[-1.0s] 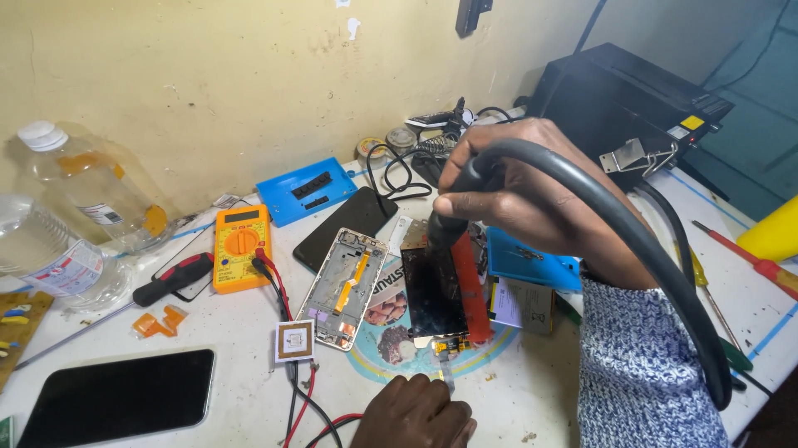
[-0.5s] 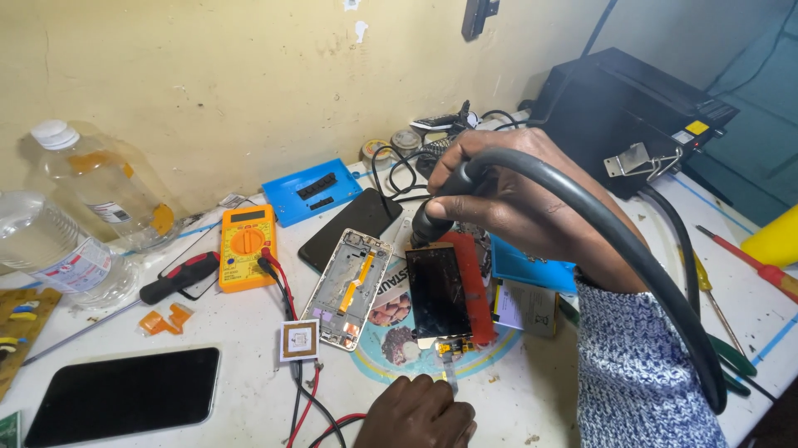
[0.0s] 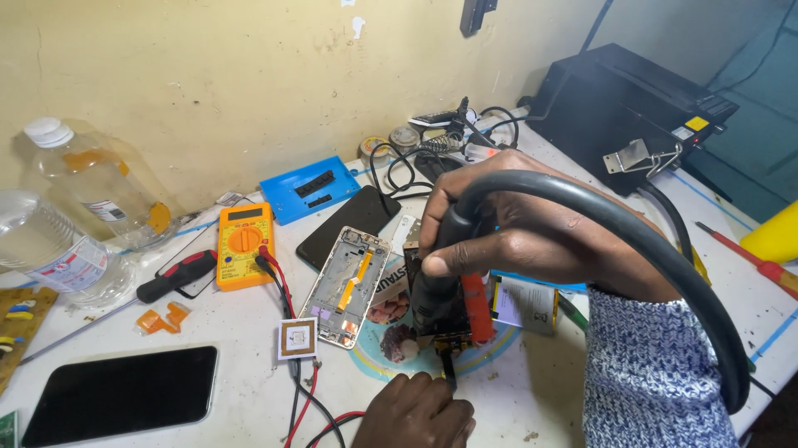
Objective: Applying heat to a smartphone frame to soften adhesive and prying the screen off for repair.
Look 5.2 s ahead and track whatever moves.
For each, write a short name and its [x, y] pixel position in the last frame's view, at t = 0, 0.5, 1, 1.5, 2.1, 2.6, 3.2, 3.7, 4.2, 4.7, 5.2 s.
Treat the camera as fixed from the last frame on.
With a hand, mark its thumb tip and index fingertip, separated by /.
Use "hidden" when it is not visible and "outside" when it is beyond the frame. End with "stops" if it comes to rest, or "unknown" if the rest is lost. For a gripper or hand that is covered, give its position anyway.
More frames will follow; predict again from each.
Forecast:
black hot air gun handpiece: [446, 255] [466, 250] [457, 237] [456, 232] [442, 201] [467, 197] [476, 221] [478, 215] [469, 223] stops
right hand: [422, 265]/[424, 254] [442, 246]/[444, 241] [434, 238]/[442, 235] [432, 229]/[437, 222] [426, 204]/[431, 194] [446, 194]/[453, 191] [455, 213]/[466, 214] [454, 209]/[465, 208] [445, 212]/[451, 211] [451, 215]/[456, 214] [444, 210]/[449, 210]

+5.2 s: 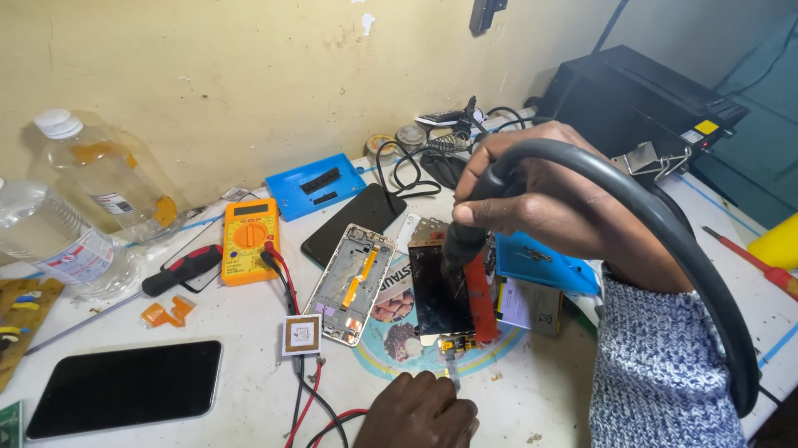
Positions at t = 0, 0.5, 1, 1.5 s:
black hot air gun handpiece: [475, 221] [479, 226] [459, 253] [450, 257]
right hand: [453, 207]/[458, 207] [456, 212]/[463, 213] [433, 249]/[440, 245] [428, 261]/[434, 253]

